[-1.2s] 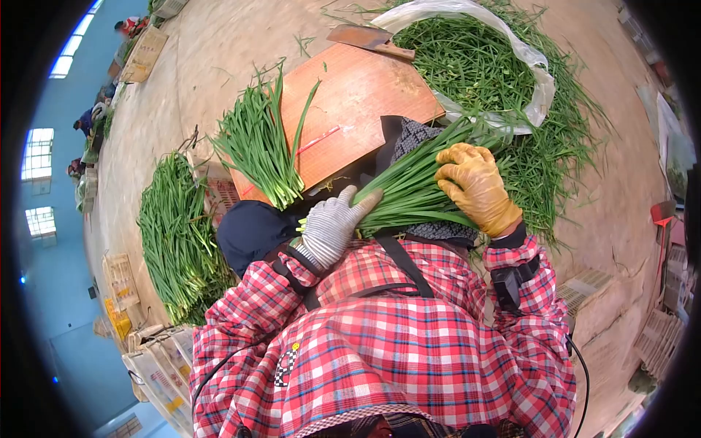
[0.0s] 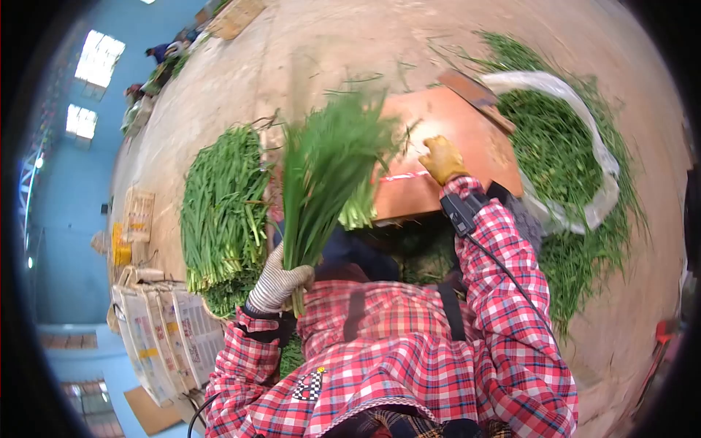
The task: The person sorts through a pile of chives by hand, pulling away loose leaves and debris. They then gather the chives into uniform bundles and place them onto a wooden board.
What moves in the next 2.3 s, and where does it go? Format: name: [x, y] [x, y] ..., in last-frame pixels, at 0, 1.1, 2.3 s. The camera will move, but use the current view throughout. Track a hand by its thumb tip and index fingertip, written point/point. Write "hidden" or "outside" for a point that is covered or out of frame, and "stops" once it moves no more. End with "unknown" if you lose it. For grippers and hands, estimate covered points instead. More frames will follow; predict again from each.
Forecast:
bunch of green chives: [323, 181] [310, 246] [321, 246]
left hand: [313, 273]/[315, 243] [290, 312]/[293, 295] [289, 310]/[293, 290]
right hand: [422, 156]/[426, 145] [346, 199]/[327, 190] [318, 177]/[320, 170]

